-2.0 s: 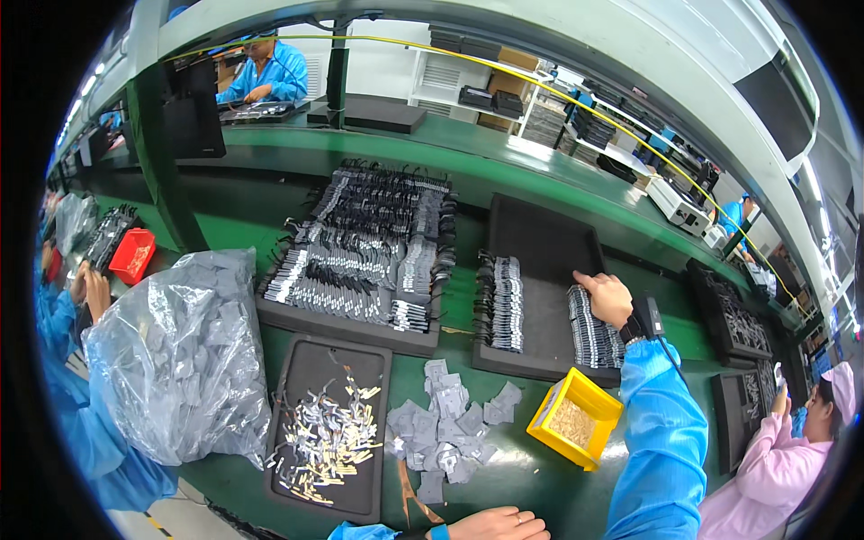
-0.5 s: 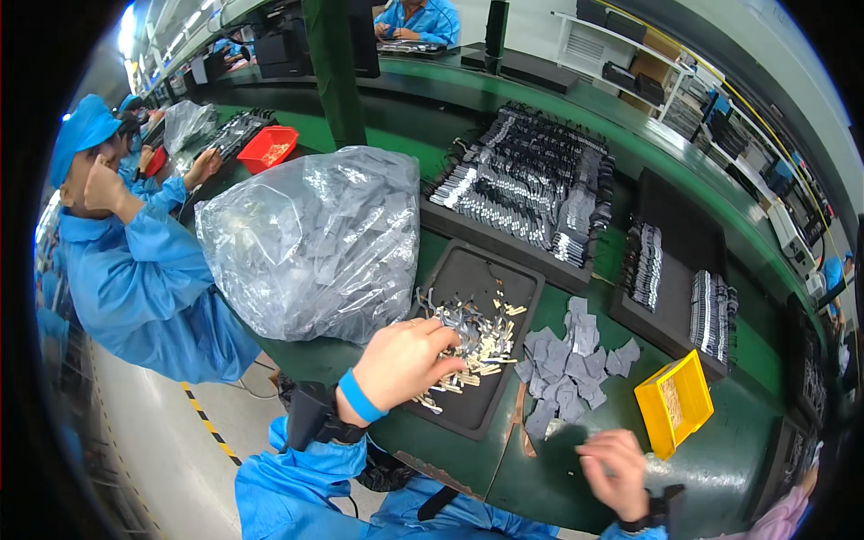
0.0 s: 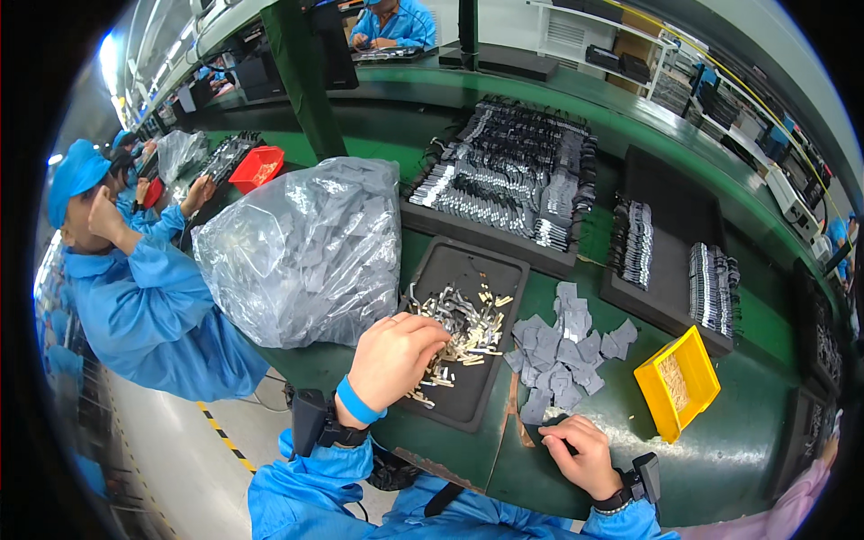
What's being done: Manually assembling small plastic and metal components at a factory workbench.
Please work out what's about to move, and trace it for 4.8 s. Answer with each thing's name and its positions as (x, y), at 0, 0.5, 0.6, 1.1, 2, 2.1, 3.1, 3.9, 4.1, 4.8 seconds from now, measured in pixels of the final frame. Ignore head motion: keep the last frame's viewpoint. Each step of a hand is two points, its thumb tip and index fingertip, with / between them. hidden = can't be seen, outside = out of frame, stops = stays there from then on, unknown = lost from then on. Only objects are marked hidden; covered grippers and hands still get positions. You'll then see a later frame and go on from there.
small black flex cable with white tips: hidden hidden hidden hidden hidden hidden hidden (449, 361) (441, 359) (427, 364)
left hand: (441, 347)/(445, 333) (435, 345)/(433, 333) (435, 342)/(430, 332) (425, 347)/(416, 336) (409, 332)/(408, 327) (409, 330)/(415, 325) (419, 371)/(429, 320) (435, 379)/(436, 333) (435, 367)/(423, 332) (417, 357)/(412, 333)

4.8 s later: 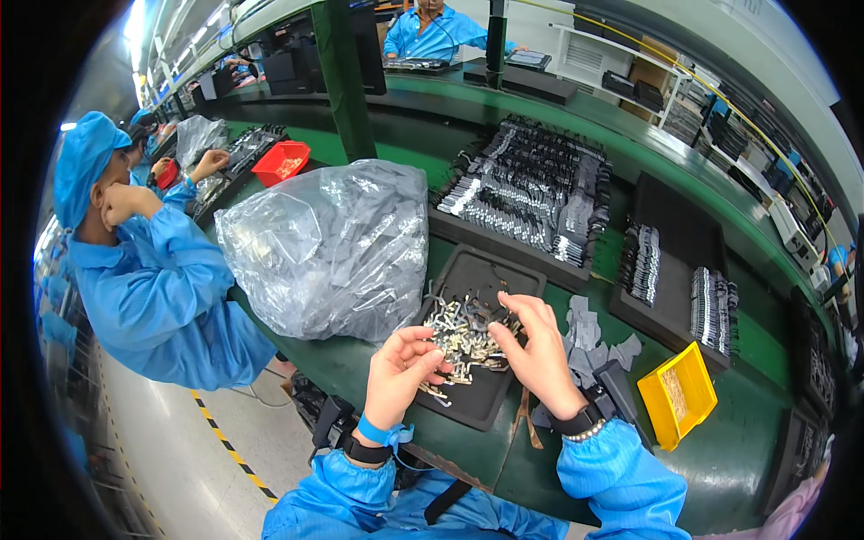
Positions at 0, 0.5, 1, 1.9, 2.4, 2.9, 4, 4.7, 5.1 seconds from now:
small black flex cable with white tips: (447, 362) (472, 352) (572, 414) (637, 394) (636, 395) (636, 395) (632, 389) (630, 398) (623, 396)
left hand: (438, 355)/(433, 332) (443, 344)/(440, 336) (440, 343)/(439, 334) (634, 384)/(631, 381) (624, 396)/(626, 391) (626, 399)/(627, 393) (623, 398)/(625, 389) (621, 407)/(628, 401) (618, 403)/(627, 379)
right hand: (496, 327)/(503, 300) (499, 355)/(501, 346) (575, 427)/(583, 409) (644, 406)/(649, 383) (646, 402)/(653, 389) (645, 406)/(658, 398) (639, 406)/(651, 396) (669, 398)/(676, 397) (660, 409)/(666, 396)

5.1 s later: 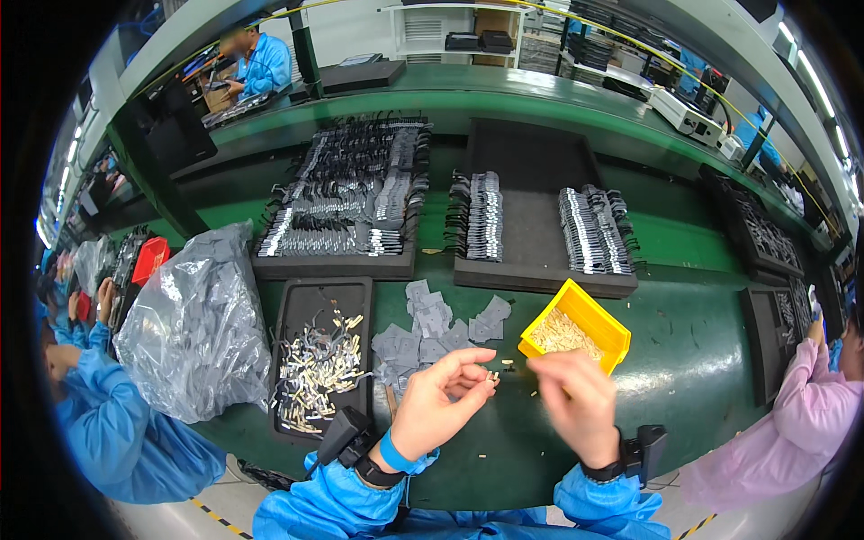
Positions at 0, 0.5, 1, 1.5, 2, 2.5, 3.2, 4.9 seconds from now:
small black flex cable with white tips: (493, 377) (493, 369) (494, 362) (513, 372) (500, 380) (500, 375) (503, 374) (543, 415)
left hand: (488, 386)/(491, 356) (492, 391)/(504, 376) (492, 379)/(501, 355) (488, 395)/(510, 361) (498, 392)/(500, 365) (491, 385)/(499, 367) (492, 392)/(501, 365) (473, 388)/(479, 352)
right hand: (545, 377)/(539, 363) (512, 391)/(514, 383) (591, 342)/(594, 332) (518, 383)/(517, 370) (583, 351)/(586, 354) (570, 355)/(570, 345) (522, 397)/(535, 395) (544, 426)/(540, 428)

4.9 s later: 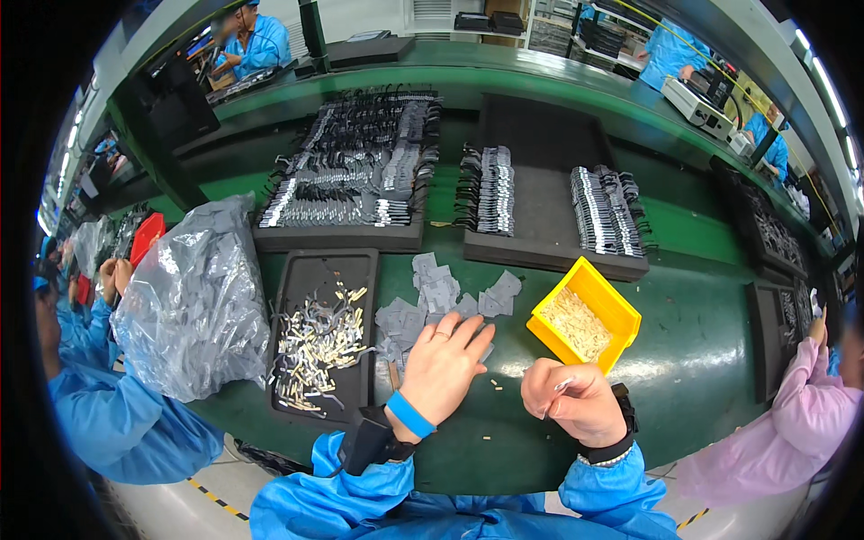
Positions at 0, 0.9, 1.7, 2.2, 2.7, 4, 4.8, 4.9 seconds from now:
small black flex cable with white tips: (556, 396) (548, 388) (530, 389) (522, 392) (517, 379) (528, 359) (518, 367) (519, 367)
flat gray plastic piece: hidden hidden hidden (458, 319) (468, 315) (497, 369) stops
left hand: (480, 366)/(489, 329) (482, 356)/(486, 330) (481, 342)/(480, 334) (459, 316)/(454, 313) (459, 318)/(458, 301) (494, 360)/(501, 350) stops
right hand: (558, 407)/(553, 409) (544, 402)/(539, 404) (531, 403)/(527, 405) (523, 406)/(515, 404) (515, 391)/(512, 393) (524, 374)/(518, 373) (513, 384)/(510, 384) (512, 385)/(509, 385)

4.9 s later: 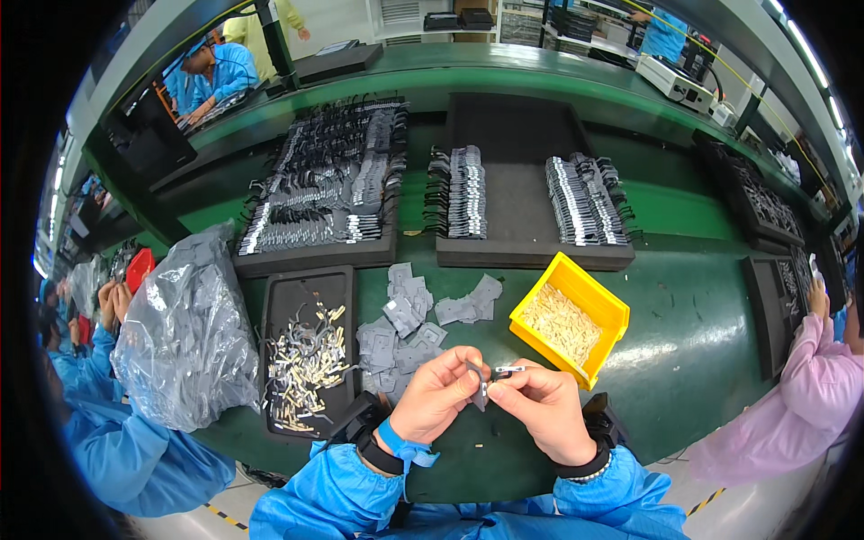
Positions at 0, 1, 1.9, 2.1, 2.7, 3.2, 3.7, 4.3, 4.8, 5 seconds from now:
left hand: (474, 375)/(481, 364) (473, 376)/(484, 366) (478, 376)/(482, 367) (478, 376)/(482, 367) (482, 379)/(482, 369) (485, 383)/(483, 371) (482, 384)/(486, 372) (487, 385)/(486, 372) (488, 389)/(488, 376) (490, 393)/(487, 380)

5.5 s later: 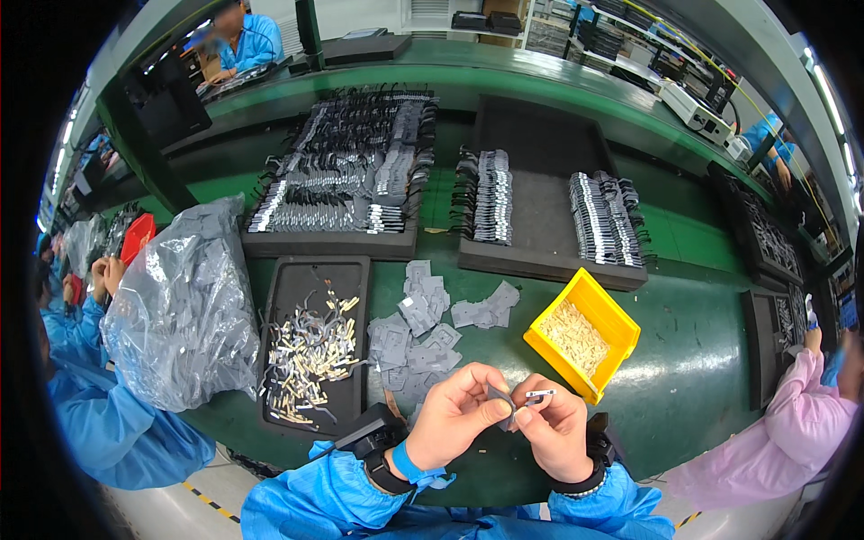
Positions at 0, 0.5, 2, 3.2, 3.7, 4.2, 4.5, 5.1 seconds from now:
small black flex cable with white tips: (528, 400) (546, 384) (555, 364) hidden hidden hidden hidden hidden
flat gray plastic piece: (504, 406) (516, 390) (529, 385) (531, 382) (539, 375) (522, 380) (520, 381) (533, 371)
left hand: (508, 407)/(503, 390) (522, 398)/(527, 364) (540, 407)/(543, 355) (542, 407)/(546, 356) (540, 401)/(544, 350) (546, 401)/(545, 358) stops
right hand: (517, 414)/(525, 421) (542, 397)/(538, 390) (574, 371)/(552, 347) (569, 371)/(549, 346) (557, 373)/(543, 351) unknown

